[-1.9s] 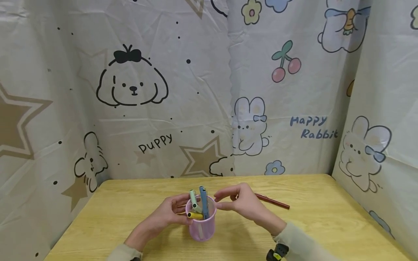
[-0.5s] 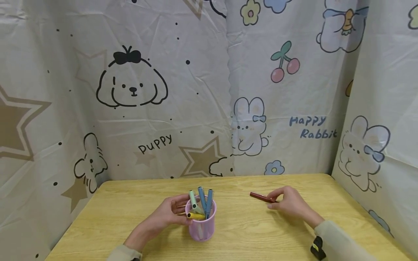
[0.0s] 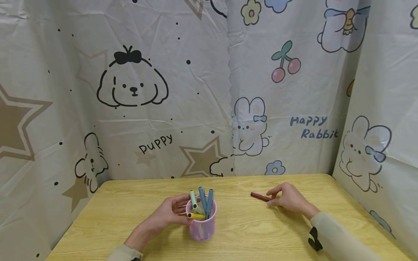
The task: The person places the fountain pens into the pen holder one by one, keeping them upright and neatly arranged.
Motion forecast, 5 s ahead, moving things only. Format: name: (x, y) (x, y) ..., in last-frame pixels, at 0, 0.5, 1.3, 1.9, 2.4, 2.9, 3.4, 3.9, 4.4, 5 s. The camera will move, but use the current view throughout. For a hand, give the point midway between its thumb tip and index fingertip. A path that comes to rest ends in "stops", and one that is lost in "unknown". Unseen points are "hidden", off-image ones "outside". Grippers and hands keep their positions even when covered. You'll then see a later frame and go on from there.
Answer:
dark red fountain pen: (270, 200) (270, 201) (269, 201) (269, 204) (269, 207) (269, 211) stops
right hand: (264, 198) (263, 197) (263, 199) (263, 202) (263, 205) (263, 208) (262, 210) stops

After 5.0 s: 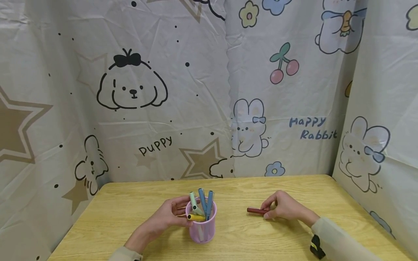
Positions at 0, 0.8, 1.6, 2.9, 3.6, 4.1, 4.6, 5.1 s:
dark red fountain pen: (267, 212) (264, 210) (260, 211) (252, 212) (244, 211) (235, 208) (225, 197) (214, 192)
right hand: (260, 212) (258, 208) (254, 208) (248, 207) (240, 206) (232, 202) (222, 192) (212, 188)

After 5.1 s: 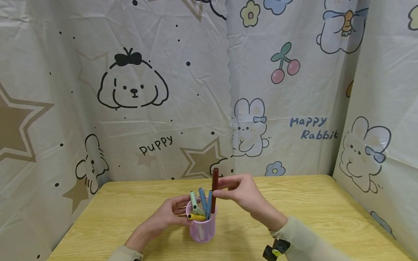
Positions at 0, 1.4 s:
dark red fountain pen: (214, 191) (205, 206)
right hand: (213, 187) (206, 199)

